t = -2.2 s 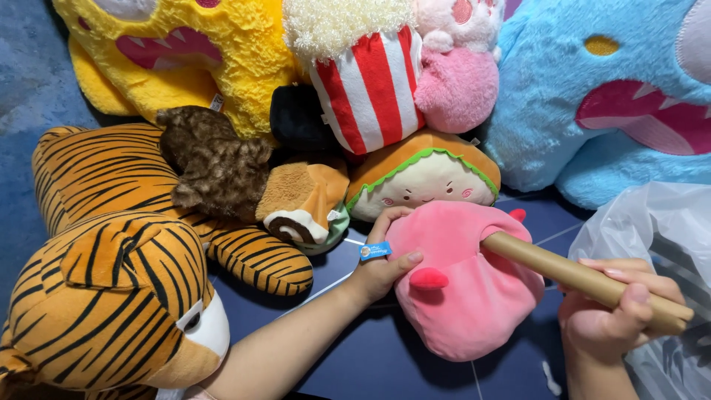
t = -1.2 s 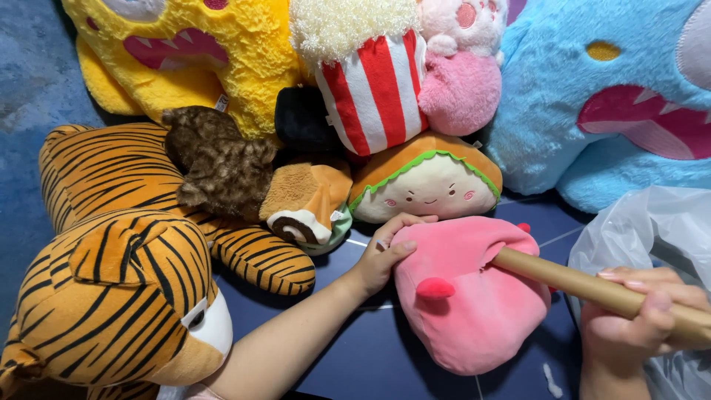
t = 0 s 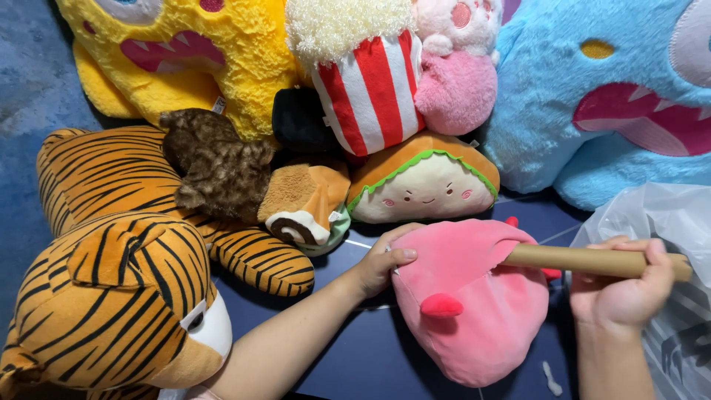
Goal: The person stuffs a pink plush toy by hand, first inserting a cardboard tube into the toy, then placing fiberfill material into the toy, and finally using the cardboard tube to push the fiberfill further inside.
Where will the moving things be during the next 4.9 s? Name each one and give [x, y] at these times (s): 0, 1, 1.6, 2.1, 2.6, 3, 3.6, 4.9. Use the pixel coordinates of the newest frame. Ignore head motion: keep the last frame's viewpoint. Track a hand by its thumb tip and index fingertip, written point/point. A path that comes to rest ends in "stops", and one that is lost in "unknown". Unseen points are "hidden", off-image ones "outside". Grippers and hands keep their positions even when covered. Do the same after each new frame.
pink plush toy: [471, 298] [458, 298] [465, 281] [460, 276] [458, 276] [449, 274] [483, 283] [453, 271]
brown cardboard tube: [589, 261] [561, 256] [603, 284] [578, 278] [580, 299] [533, 262] [612, 274] [539, 262]
left hand: [409, 255]/[435, 233] [380, 218]/[426, 222] [408, 237]/[425, 223] [400, 229]/[422, 225] [400, 228]/[420, 224] [393, 223]/[420, 222] [394, 235]/[425, 219] [404, 242]/[427, 221]
right hand: [655, 245]/[627, 253] [603, 245]/[582, 239] [660, 275]/[637, 274] [616, 267]/[589, 267] [606, 288]/[594, 286] [552, 247]/[539, 252] [667, 269]/[638, 264] [558, 243]/[541, 248]

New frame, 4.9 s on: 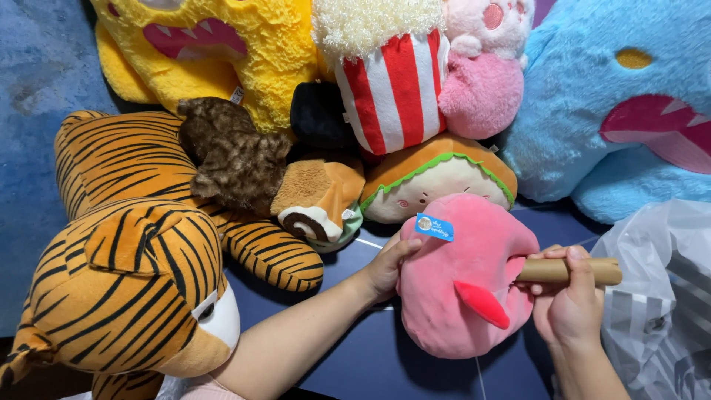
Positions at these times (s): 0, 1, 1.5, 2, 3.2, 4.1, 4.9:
pink plush toy: [467, 276] [460, 268] [469, 267] [455, 269] [458, 279] [482, 294] [479, 269]
brown cardboard tube: [555, 271] [550, 269] [611, 266] [550, 268] [544, 265] [621, 286] [532, 338]
left hand: [419, 243]/[441, 223] [409, 234]/[439, 231] [407, 233]/[435, 230] [405, 224]/[441, 219] [422, 228]/[448, 234] [403, 223]/[437, 219] [429, 258]/[421, 208]
right hand: [576, 252]/[558, 257] [576, 255]/[581, 257] [674, 259]/[673, 259] [585, 264]/[581, 259] [571, 251]/[564, 254] [695, 278]/[668, 276] [523, 347]/[539, 329]

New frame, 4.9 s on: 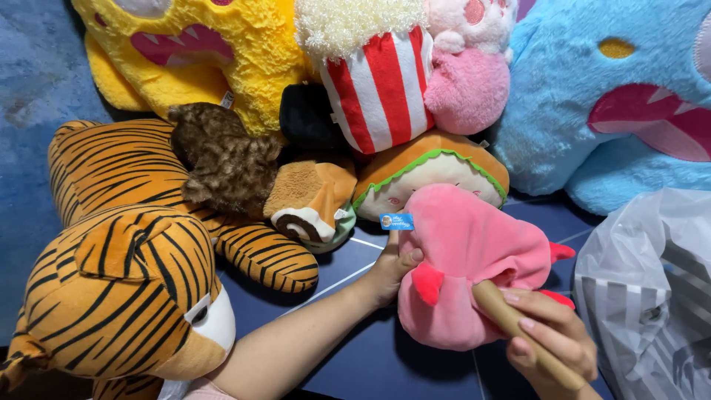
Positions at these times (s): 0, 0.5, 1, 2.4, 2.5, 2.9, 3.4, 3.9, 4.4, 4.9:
pink plush toy: [472, 267] [482, 298] [465, 281] [467, 291] [464, 300] [478, 301] [468, 298] [467, 308] [461, 310] [449, 308]
brown cardboard tube: [524, 333] [615, 291] [564, 272] [566, 269] [553, 265] [606, 290] [638, 293] [569, 243] [546, 251] [541, 253]
left hand: [422, 256]/[414, 206] [432, 260]/[421, 233] [412, 241]/[418, 214] [423, 273]/[429, 213] [424, 284]/[439, 225] [430, 267]/[440, 235] [423, 246]/[426, 251] [411, 252]/[437, 231] [411, 244]/[421, 252] [405, 247]/[411, 248]
right hand: [516, 343]/[531, 324] [656, 278]/[651, 276] [609, 264]/[600, 264] [605, 261]/[579, 259] [590, 252]/[570, 255] outside/[691, 279] outside/[709, 316] [582, 274]/[583, 253] [558, 272]/[550, 258] [542, 262]/[539, 253]

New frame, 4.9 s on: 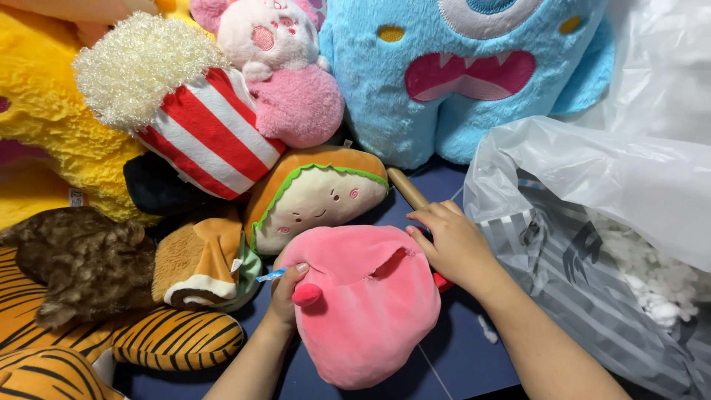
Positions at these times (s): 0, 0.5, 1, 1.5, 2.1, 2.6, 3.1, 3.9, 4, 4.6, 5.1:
pink plush toy: [364, 304] [365, 300] [365, 299] [365, 298] [363, 294] [360, 286] [358, 286] [357, 285] [359, 287] [367, 291] [366, 292]
clump of white fiberfill: hidden hidden [652, 297] [652, 297] [648, 260] [674, 271] [620, 240] [633, 245] [627, 242] [610, 240] [598, 254]
left hand: [301, 269]/[309, 267] [301, 268]/[311, 265] [300, 265]/[316, 264] [299, 262]/[315, 264] [303, 262]/[318, 248] [300, 258]/[317, 247] [300, 258]/[316, 244] [297, 260]/[313, 245] [297, 261]/[313, 244] [303, 263]/[321, 256] [302, 264]/[319, 255]
right hand: [412, 229]/[410, 221] [443, 236]/[440, 224] [525, 247]/[537, 217] [523, 248]/[535, 223] [642, 280]/[661, 280] [693, 286]/[708, 265] [607, 245]/[619, 238] [628, 258]/[634, 229] [623, 250]/[636, 232] [607, 249]/[608, 232] [598, 262]/[604, 244]

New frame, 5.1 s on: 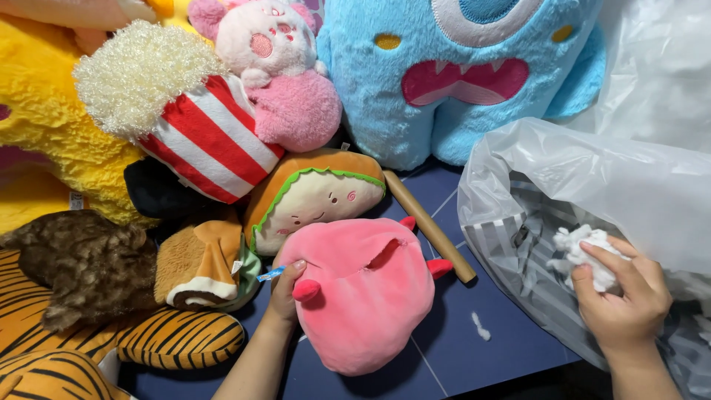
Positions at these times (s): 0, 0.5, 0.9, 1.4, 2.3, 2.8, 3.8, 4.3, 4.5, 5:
pink plush toy: [360, 293] [363, 295] [362, 301] [353, 304] [347, 306] [344, 307] [350, 305] stops
clump of white fiberfill: [585, 256] [530, 250] [432, 199] [407, 209] [388, 207] [388, 207] [388, 207] [400, 204] [416, 205] [361, 278]
left hand: [297, 266]/[314, 256] [300, 267]/[317, 253] [301, 261]/[316, 251] [296, 274]/[311, 257] [292, 278]/[311, 240] [288, 275]/[305, 247] [290, 261]/[304, 249] [293, 261]/[306, 247] [289, 262]/[302, 246] [294, 273]/[309, 245]
right hand: [585, 263]/[591, 246] [539, 250]/[548, 229] [424, 195]/[443, 183] [405, 210]/[423, 209] [379, 285]/[373, 271] [384, 257]/[390, 238] [408, 226]/[410, 198] [427, 217]/[422, 191] [439, 212]/[437, 197] [382, 305]/[376, 291]

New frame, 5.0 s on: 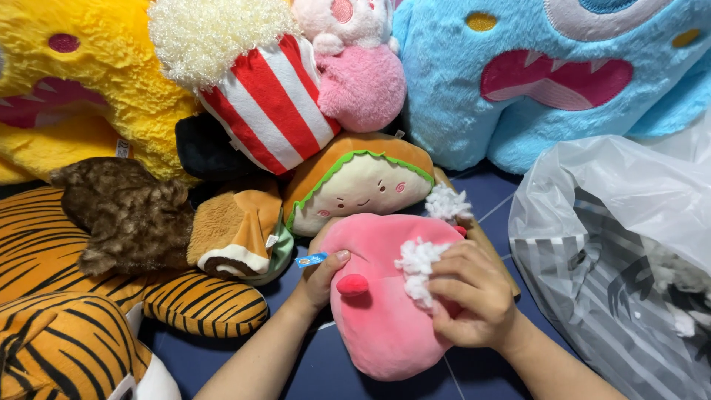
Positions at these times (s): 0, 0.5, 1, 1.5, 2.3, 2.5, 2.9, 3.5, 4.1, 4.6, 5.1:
clump of white fiberfill: [423, 270] [428, 268] [433, 267] [447, 263] [446, 251] [441, 259] [423, 269] [420, 259] hidden hidden hidden
left hand: [344, 253]/[361, 228] [345, 253]/[360, 227] [345, 254]/[361, 226] [343, 253]/[359, 226] [348, 257]/[363, 228] [354, 240]/[359, 230] [349, 241]/[358, 230] [344, 246]/[355, 229] [338, 253]/[352, 225] [339, 259]/[357, 225] [334, 252]/[353, 236]
right hand: [435, 301]/[433, 286] [424, 295]/[423, 251] [423, 276]/[426, 240] [444, 274]/[453, 238] [436, 256]/[441, 230] [426, 260]/[437, 241] [422, 279]/[420, 267] [417, 261]/[428, 223] [402, 290]/[402, 267] [400, 300]/[406, 286] [467, 213]/[466, 187]

